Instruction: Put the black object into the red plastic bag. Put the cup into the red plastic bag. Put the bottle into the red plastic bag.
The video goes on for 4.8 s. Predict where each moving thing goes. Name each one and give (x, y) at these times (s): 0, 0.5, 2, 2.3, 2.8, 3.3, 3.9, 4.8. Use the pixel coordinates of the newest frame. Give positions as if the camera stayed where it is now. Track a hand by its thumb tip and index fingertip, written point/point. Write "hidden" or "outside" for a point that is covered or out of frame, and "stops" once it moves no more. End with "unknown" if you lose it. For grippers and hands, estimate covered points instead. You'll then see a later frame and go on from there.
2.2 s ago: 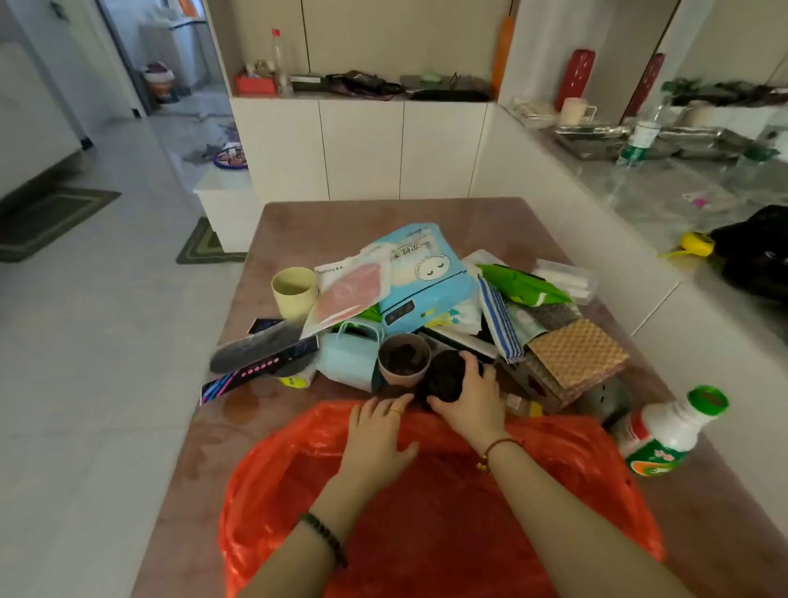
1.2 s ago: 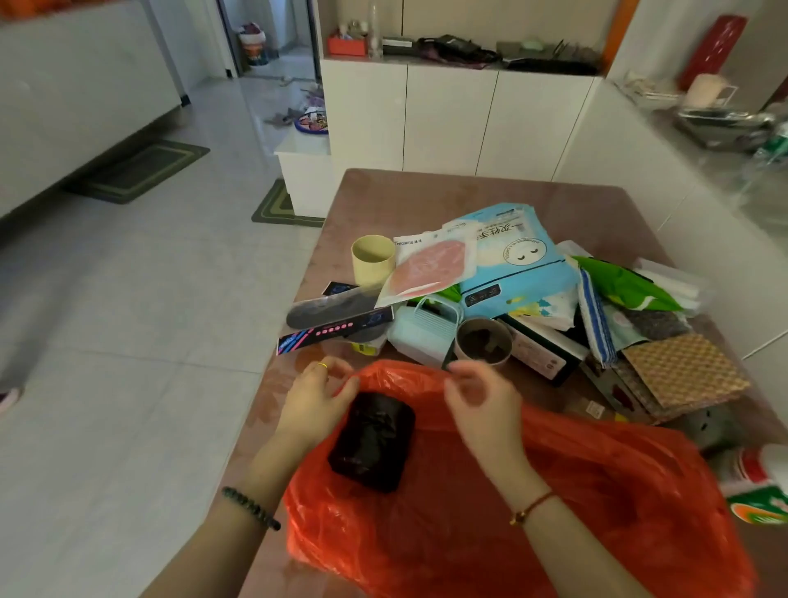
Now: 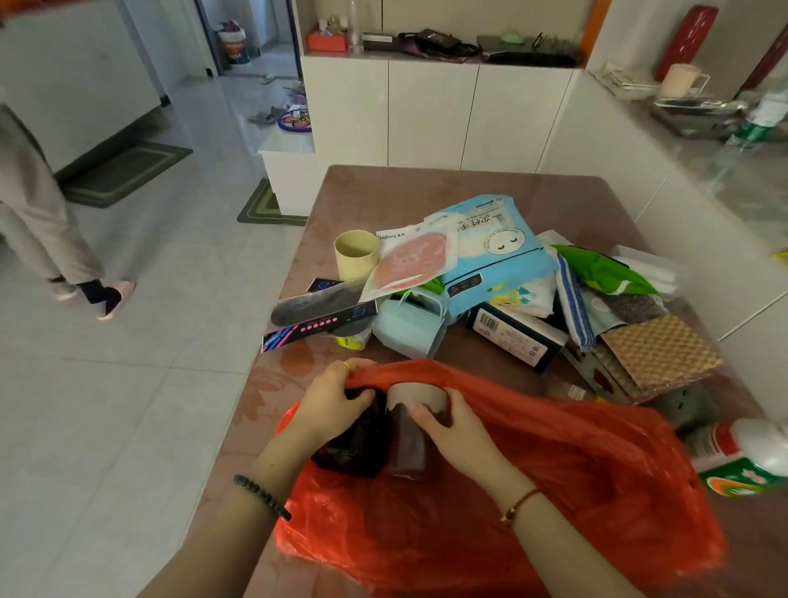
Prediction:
clear cup with pink rim: (412, 428) (414, 433) (421, 414) stops
light blue mug: (410, 324) (410, 324) (494, 445) (491, 427) stops
white bottle with green cap: (741, 456) (741, 456) (741, 456) (741, 456) (741, 456) (752, 449) (576, 435) (555, 432)
red plastic bag: (492, 481) (500, 472) (490, 482) (482, 482) (458, 473) (473, 464) (473, 464) (471, 476)
left hand: (370, 394)/(376, 367) (385, 359)/(390, 361) (410, 357)/(416, 358) (414, 366)/(415, 353) (605, 435)/(606, 395) (769, 488)/(740, 418) (616, 493)/(564, 420) (547, 366)/(563, 377)
right hand: (407, 400)/(431, 384) (400, 408)/(437, 383) (480, 403)/(477, 408) (482, 417)/(508, 375) (774, 433)/outside (754, 429)/(783, 412) (577, 402)/(593, 402) (595, 411)/(594, 383)

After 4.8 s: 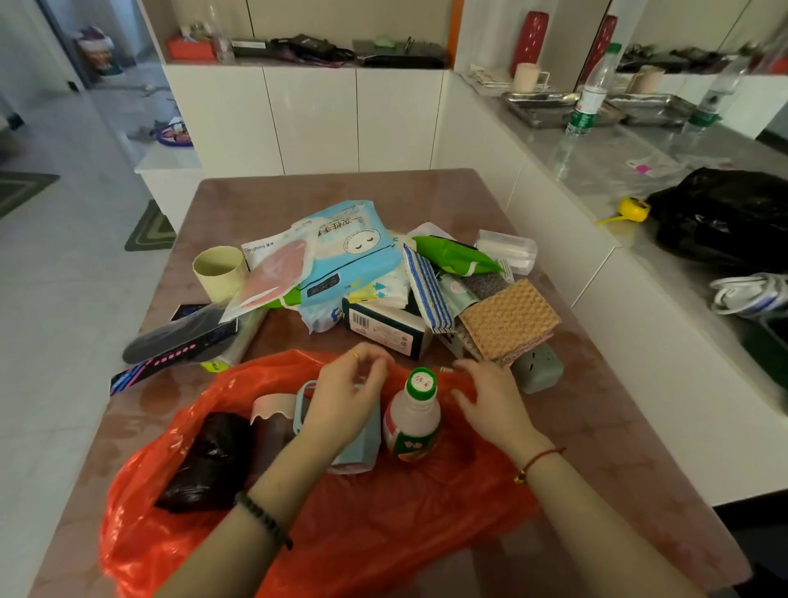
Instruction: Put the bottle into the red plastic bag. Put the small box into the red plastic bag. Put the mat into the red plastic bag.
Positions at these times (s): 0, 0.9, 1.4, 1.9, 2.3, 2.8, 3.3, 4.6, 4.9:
small clear box with yellow end: hidden (434, 377) (455, 439) (460, 433) stops
blue and white striped pad: (426, 289) (426, 289) (426, 289) (426, 289) (430, 277) (404, 287) (390, 299) (302, 290) (258, 440)
golden woven pad: (508, 319) (508, 319) (508, 319) (508, 319) (508, 319) (508, 324) (513, 309) (334, 345) (267, 525)
beige and pink woven pads: (492, 353) (492, 353) (492, 353) (492, 353) (492, 353) (492, 353) (492, 353) (542, 296) (339, 443)
red plastic bag: (326, 481) (328, 468) (329, 473) (324, 466) (340, 466) stops
left hand: (386, 357)/(397, 365) (407, 380)/(408, 367) (393, 351)/(397, 349) (406, 334)/(412, 328) (430, 278)/(437, 290) (405, 283)/(405, 272) (388, 295)/(390, 281) (329, 312)/(326, 309) (262, 532)/(269, 445)
right hand: (453, 388)/(453, 362) (427, 390)/(435, 357) (442, 414)/(444, 414) (492, 376)/(489, 361) (438, 305)/(443, 272) (491, 367)/(488, 306) (507, 325)/(498, 313) (545, 306)/(549, 300) (366, 455)/(351, 404)

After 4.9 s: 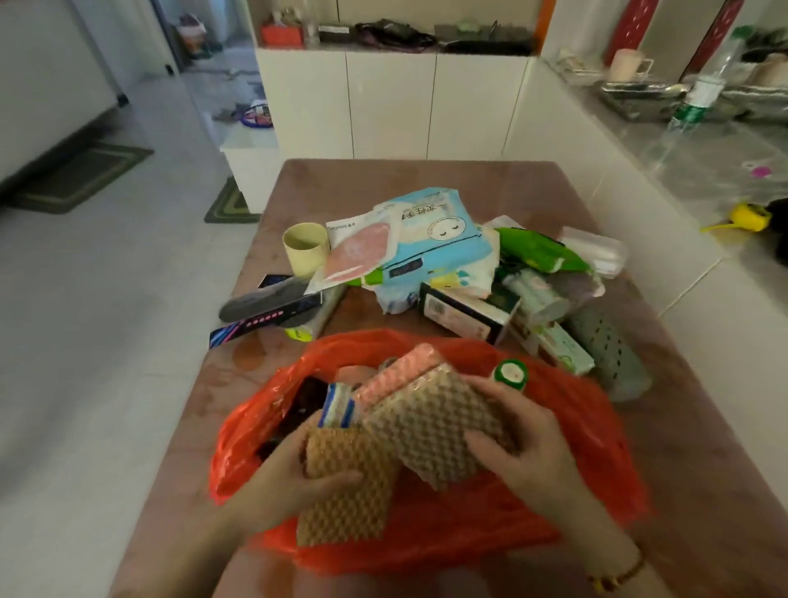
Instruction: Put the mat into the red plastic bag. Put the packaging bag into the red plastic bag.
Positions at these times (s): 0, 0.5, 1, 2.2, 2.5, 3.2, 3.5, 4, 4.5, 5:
blue and white striped pad: (340, 407) (346, 441) (338, 433) (332, 505) (332, 505) (332, 505) (332, 505) (332, 505) hidden hidden
golden woven pad: (347, 486) (327, 518) (321, 518) (293, 506) (293, 506) (293, 506) (293, 506) (293, 506) hidden hidden
beige and pink woven pads: (431, 419) (419, 465) (418, 490) (432, 486) (432, 486) (432, 486) (432, 486) (432, 486) hidden hidden
blue disposable glove pack: (430, 235) (430, 235) (430, 235) (430, 235) (430, 235) (427, 235) (466, 152) (410, 357) (392, 477) (452, 504)
red plastic bag: (425, 450) (425, 450) (425, 450) (436, 467) (413, 456) (413, 456) (413, 456) (413, 456) (413, 456) (437, 469)
left hand: (363, 489)/(358, 412) (343, 502)/(315, 446) (320, 502)/(306, 469) (240, 477)/(201, 428) (315, 372)/(298, 315) (428, 278)/(417, 257) (404, 228)/(397, 220) (381, 430)/(379, 423) outside (295, 388)/(309, 356)
right hand: (464, 434)/(450, 384) (432, 454)/(415, 413) (395, 464)/(409, 418) (342, 506)/(345, 481) (505, 346)/(503, 326) (454, 228)/(459, 235) (503, 181)/(512, 190) (472, 365)/(452, 342) (405, 485)/(391, 413) (370, 360)/(369, 334)

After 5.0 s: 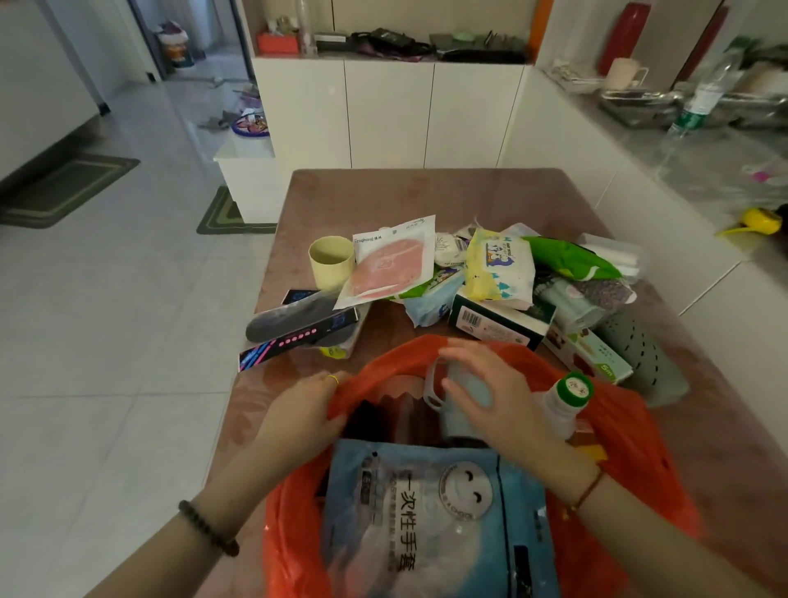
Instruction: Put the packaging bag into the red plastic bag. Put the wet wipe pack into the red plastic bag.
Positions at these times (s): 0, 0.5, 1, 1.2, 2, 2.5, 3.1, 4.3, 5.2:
white packet with pink disc: (389, 264) (390, 261) (462, 332) (436, 453) (416, 502) stops
yellow and white baby wipes pack: (499, 268) (499, 268) (499, 268) (499, 268) (499, 268) (509, 266) (583, 216) (591, 514) (593, 507)
green wet wipe pack: (571, 259) (571, 259) (571, 259) (571, 259) (571, 259) (571, 259) (571, 259) (571, 259) (552, 245)
red plastic bag: (474, 481) (438, 461) (476, 493) (472, 472) (452, 463) (452, 463) (452, 463) (532, 483) (532, 456)
left hand: (349, 408)/(359, 374) (356, 387)/(362, 373) (346, 356)/(352, 369) (337, 342)/(347, 356) (439, 310)/(430, 283) (497, 282)/(488, 278) (613, 241)/(600, 222) (611, 498)/(583, 441) (520, 245)/(529, 261)
right hand: (439, 379)/(431, 351) (419, 258)/(417, 265) (523, 280)/(530, 266) (484, 421)/(489, 398) (584, 319)/(590, 304) (513, 268)/(506, 283) (641, 268)/(638, 248) outside/(781, 447) (571, 253)/(567, 225)

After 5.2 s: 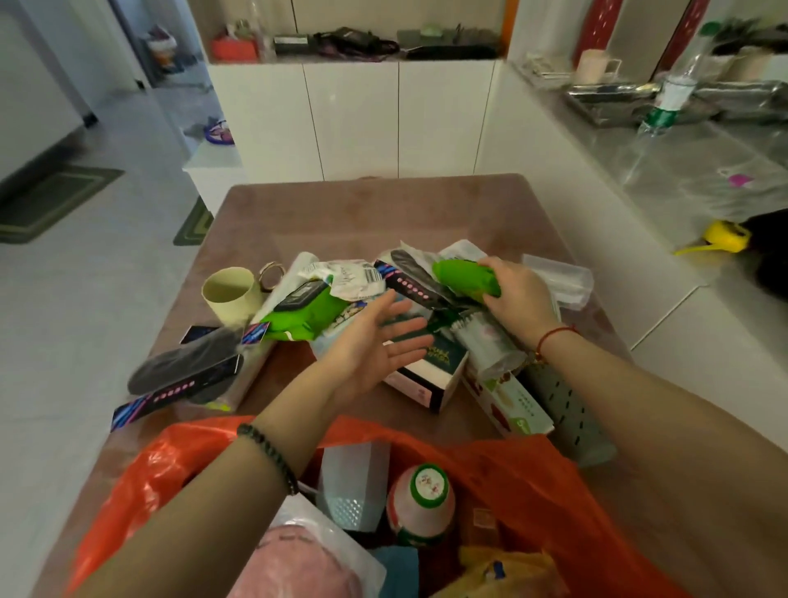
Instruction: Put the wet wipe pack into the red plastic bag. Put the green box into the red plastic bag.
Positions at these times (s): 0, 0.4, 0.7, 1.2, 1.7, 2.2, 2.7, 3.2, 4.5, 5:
green wet wipe pack: (468, 277) (415, 280) (319, 412) (328, 505) (333, 543) (359, 558) stops
dark green and white box: (428, 367) (428, 367) (428, 367) (428, 367) (428, 367) (404, 358) (313, 341) (232, 525) outside outside
red plastic bag: (369, 524) (369, 524) (369, 524) (369, 524) (419, 560) (414, 530) stops
left hand: (396, 293)/(418, 306) (359, 231)/(417, 254) (265, 395)/(320, 365) (219, 488)/(193, 434) (203, 427)/(217, 415) (280, 372)/(284, 348) (194, 297)/(273, 302) (159, 557)/(170, 437) outside/(26, 557) (162, 378)/(190, 396)
right hand: (485, 288)/(480, 256) (455, 317)/(454, 285) outside/(312, 438) (298, 587)/(314, 480) outside/(307, 501) (403, 389)/(407, 318) (354, 376)/(319, 307) outside/(211, 453) outside/(143, 532) (206, 350)/(247, 346)

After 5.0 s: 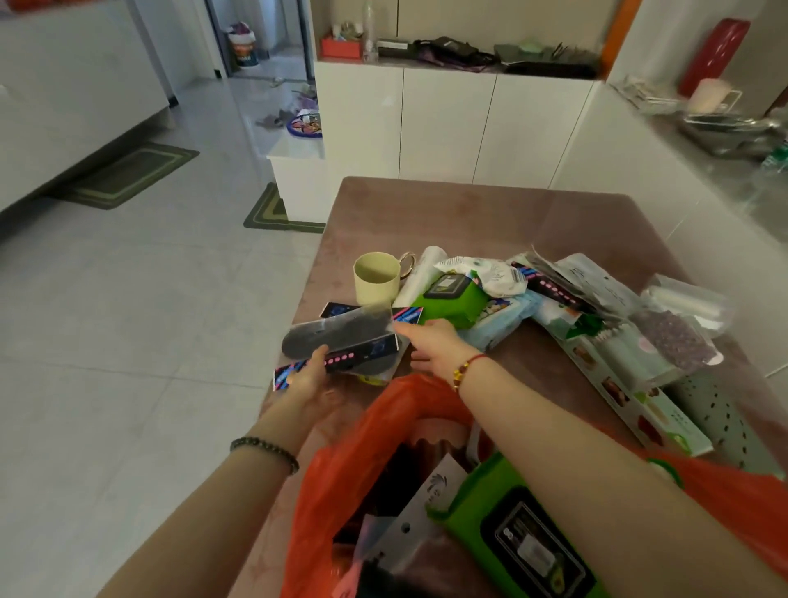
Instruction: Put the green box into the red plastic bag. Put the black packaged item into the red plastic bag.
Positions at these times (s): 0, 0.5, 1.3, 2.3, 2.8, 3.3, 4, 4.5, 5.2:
black packaged insoles: (343, 342) (343, 309) (508, 473) (425, 507) stops
green wet wipe pack: (449, 300) (449, 300) (449, 300) (449, 300) (444, 299) (518, 287) outside outside outside
red plastic bag: (517, 506) (517, 506) (545, 555) (511, 529) (511, 529) (511, 529) (514, 582) (535, 579) (654, 523)
left hand: (330, 345)/(345, 366) (320, 313)/(341, 309) (383, 452)/(364, 409) (386, 297)/(394, 293) (406, 308)/(411, 311) (497, 243)/(536, 262) outside/(740, 529) outside/(764, 585) (750, 342)/(770, 328)
right hand: (386, 324)/(407, 326) (378, 313)/(384, 309) (548, 534)/(551, 519) (471, 317)/(489, 304) (470, 299)/(465, 306) (585, 304)/(629, 316) outside outside (654, 372)/(679, 333)

